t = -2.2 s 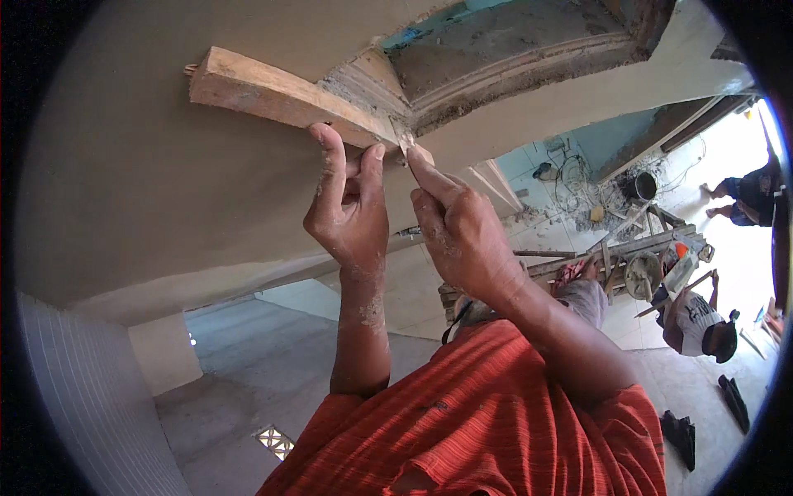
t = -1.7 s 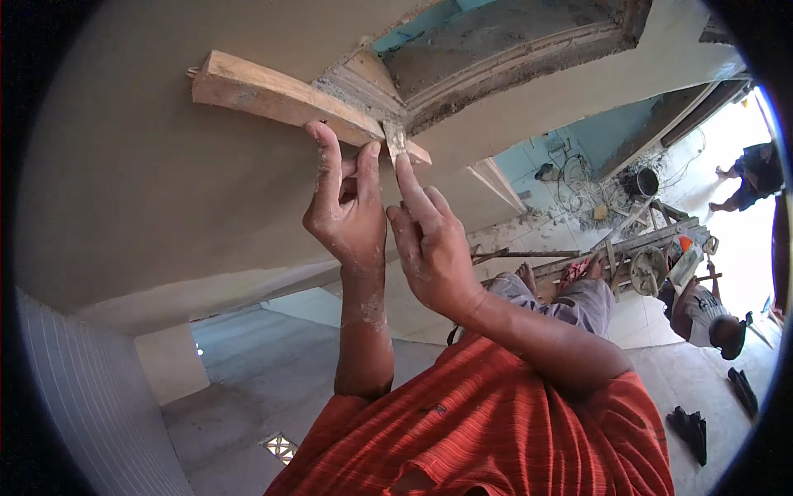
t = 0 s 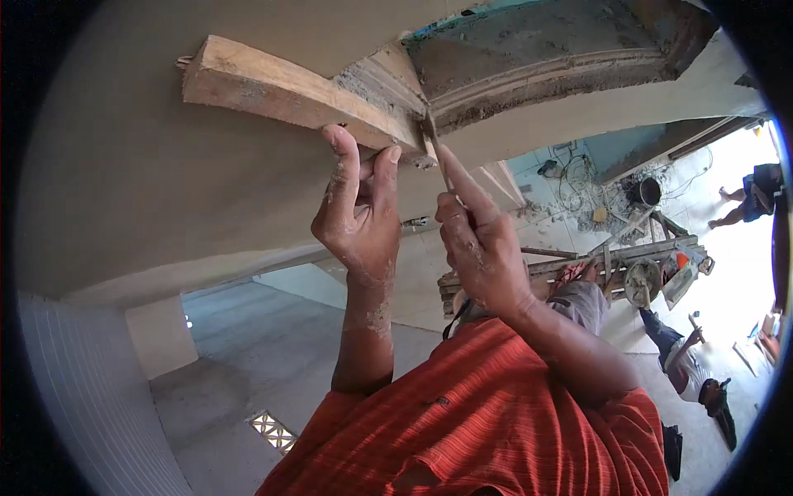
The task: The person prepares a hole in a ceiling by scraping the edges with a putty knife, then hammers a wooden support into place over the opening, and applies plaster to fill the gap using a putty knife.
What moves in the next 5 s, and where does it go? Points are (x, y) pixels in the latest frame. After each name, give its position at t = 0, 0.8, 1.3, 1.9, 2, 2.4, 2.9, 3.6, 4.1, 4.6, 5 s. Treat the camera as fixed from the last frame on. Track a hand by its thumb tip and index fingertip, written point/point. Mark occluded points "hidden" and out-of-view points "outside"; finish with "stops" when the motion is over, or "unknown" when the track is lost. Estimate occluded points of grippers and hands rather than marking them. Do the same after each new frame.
metal putty knife: (439, 155) (433, 155) (427, 165) (424, 152) (432, 173) (433, 143) (432, 173) (446, 164) (435, 180) (597, 235) (630, 268)
left hand: (390, 158)/(326, 124) (386, 159)/(313, 127) (386, 162)/(319, 128) (387, 161)/(320, 126) (387, 160)/(313, 128) (388, 159)/(313, 126) (385, 160)/(315, 126) (381, 161)/(304, 134) (377, 162)/(295, 137) (359, 165)/(266, 154) (275, 194)/(210, 167)
right hand: (447, 207)/(448, 161) (455, 206)/(452, 153) (458, 220)/(446, 169) (450, 209)/(439, 156) (466, 221)/(452, 165) (460, 193)/(452, 153) (469, 223)/(455, 172) (477, 220)/(461, 169) (481, 234)/(463, 185) (602, 255)/(593, 248) (634, 271)/(630, 266)

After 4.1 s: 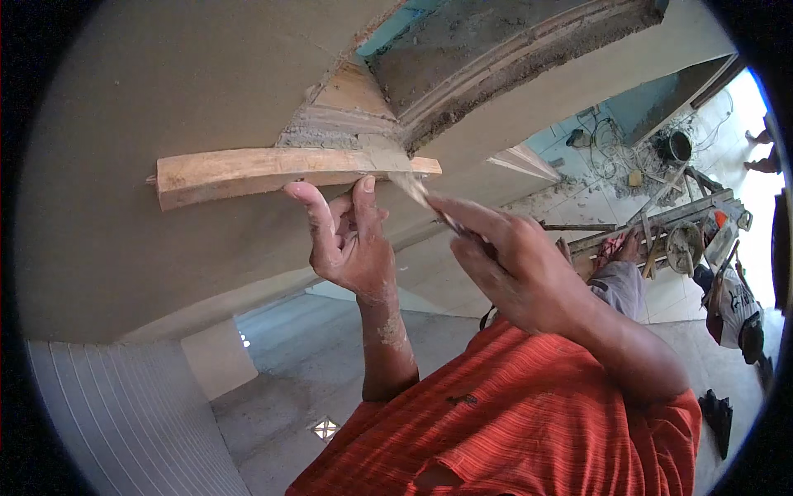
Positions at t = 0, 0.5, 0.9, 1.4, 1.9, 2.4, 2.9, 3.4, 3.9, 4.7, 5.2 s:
metal putty knife: (419, 195) (625, 208) (667, 236) (673, 254) (672, 247) (683, 233) (634, 183) (380, 142) (352, 172) (369, 163) (367, 156)
left hand: (365, 185)/(284, 180) (349, 192)/(262, 200) (285, 228)/(222, 217) (206, 220)/(299, 173) (180, 205)/(328, 138) (165, 268)/(206, 220) (363, 183)/(298, 176) (385, 173)/(341, 153) (387, 178)/(354, 159) (384, 174)/(334, 155) (381, 173)/(332, 156)
right hand: (473, 242)/(450, 194) (633, 230)/(623, 222) (672, 239)/(667, 234) (673, 249)/(672, 252) (672, 245)/(673, 250) (688, 238)/(684, 239) (667, 227)/(644, 200) (431, 186)/(405, 125) (393, 230)/(384, 162) (410, 228)/(390, 164) (411, 202)/(395, 147)

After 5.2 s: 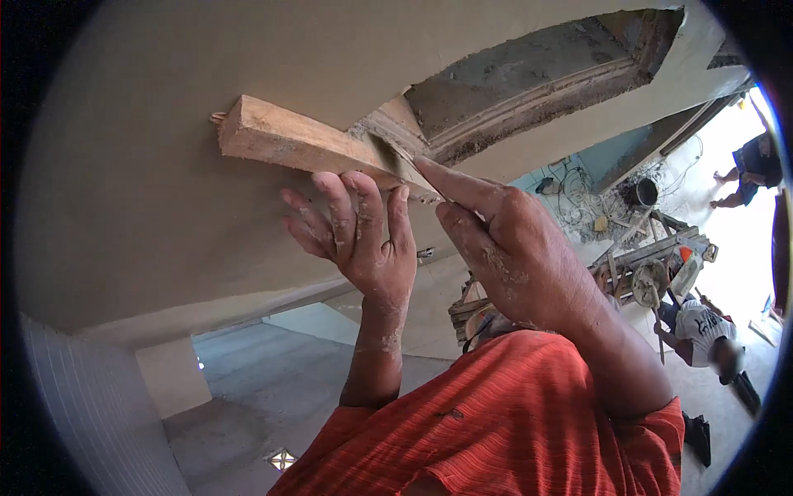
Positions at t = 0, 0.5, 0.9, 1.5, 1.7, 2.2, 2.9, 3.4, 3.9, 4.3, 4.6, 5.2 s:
metal putty knife: (415, 167) (435, 161) (448, 209) (398, 194) (441, 241) (425, 142) (455, 157) (413, 170) (443, 183) (404, 164) (400, 165) (420, 168)
right hand: (454, 211)/(436, 165) (452, 247)/(442, 181) (469, 276)/(468, 205) (425, 215)/(405, 252) (466, 256)/(452, 283) (487, 177)/(444, 142) (497, 208)/(469, 168) (441, 216)/(431, 176) (473, 240)/(461, 190) (435, 210)/(429, 169) (429, 217)/(421, 177) (450, 211)/(443, 173)

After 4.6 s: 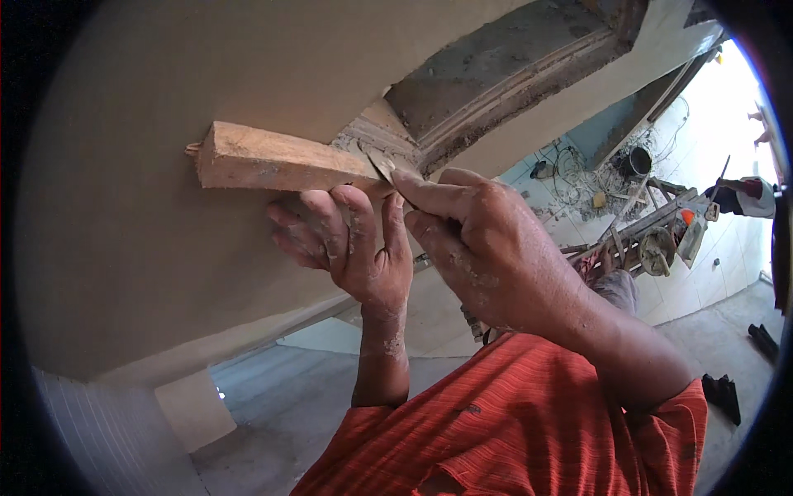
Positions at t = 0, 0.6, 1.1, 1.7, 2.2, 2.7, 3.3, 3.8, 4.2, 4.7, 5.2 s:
metal putty knife: (388, 172) (409, 172) (401, 180) (410, 177) (426, 180) (426, 199) (426, 183) (554, 192) (440, 212) (450, 235) (433, 178)
left hand: (396, 202)/(350, 179) (390, 202)/(341, 179) (389, 201)/(336, 179) (388, 202)/(335, 180) (387, 211)/(323, 191) (382, 216)/(322, 199) (386, 212)/(332, 194) (383, 213)/(324, 195) (373, 210)/(307, 193) (385, 197)/(325, 174) (392, 193)/(345, 171)
right hand: (425, 222)/(411, 182) (446, 213)/(433, 174) (440, 232)/(423, 190) (441, 220)/(429, 182) (469, 225)/(448, 191) (469, 254)/(447, 205) (478, 240)/(449, 187) (577, 213)/(550, 195) (460, 273)/(451, 222) (467, 288)/(457, 241) (491, 198)/(454, 180)

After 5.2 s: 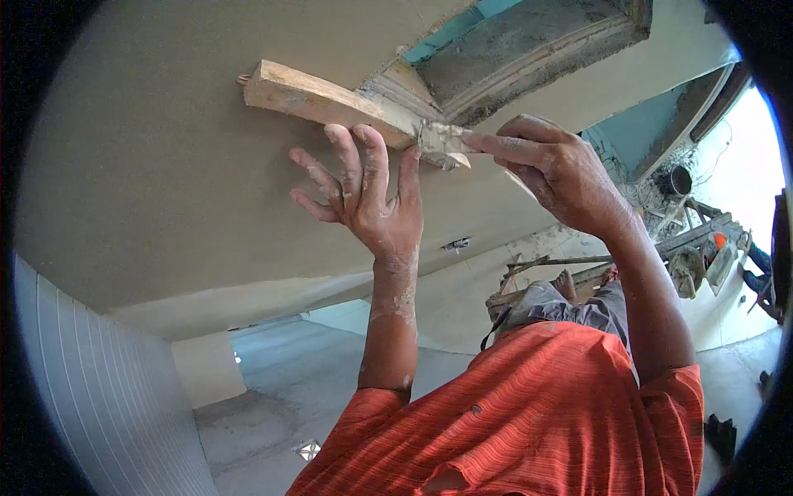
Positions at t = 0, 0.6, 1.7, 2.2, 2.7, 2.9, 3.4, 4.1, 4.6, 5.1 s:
metal putty knife: (452, 140) (475, 146) (461, 149) (456, 175) (438, 141) (443, 155) (437, 143) (455, 169) (623, 223) (666, 270)
right hand: (507, 164)/(472, 143) (510, 178)/(486, 151) (490, 183)/(474, 154) (485, 200)/(467, 164) (458, 168)/(448, 145) (467, 182)/(453, 150) (467, 180)/(450, 150) (492, 203)/(471, 175) (634, 248)/(625, 233) (668, 274)/(664, 270)

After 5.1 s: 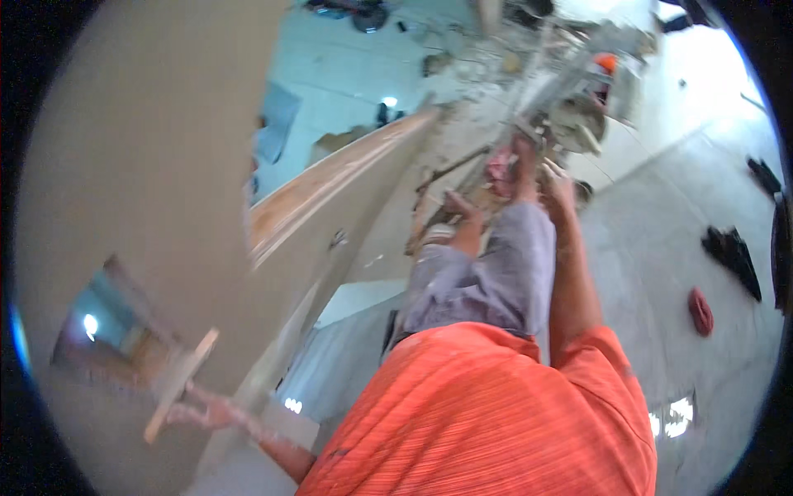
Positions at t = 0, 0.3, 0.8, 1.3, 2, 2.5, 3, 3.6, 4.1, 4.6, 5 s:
metal putty knife: (545, 161) (577, 150) (577, 129) (586, 128) (491, 117) (178, 393) (168, 394) (172, 412) (163, 395) stops
left hand: (193, 381)/(171, 396) (187, 386)/(166, 386) (171, 369)/(145, 371) (165, 344)/(133, 346) (201, 380)/(175, 400) (201, 353)/(176, 373) (200, 351)/(177, 364) (196, 353)/(177, 363) (196, 349)/(171, 363) stops
right hand: (548, 167)/(544, 160) (581, 146)/(575, 147) (578, 125)/(575, 127) (586, 122)/(583, 124) (530, 135)/(503, 125) (209, 416)/(191, 386) (188, 409)/(172, 383) (193, 427)/(180, 402) (184, 405)/(176, 390) (201, 410)/(199, 401) (191, 411)/(180, 394)

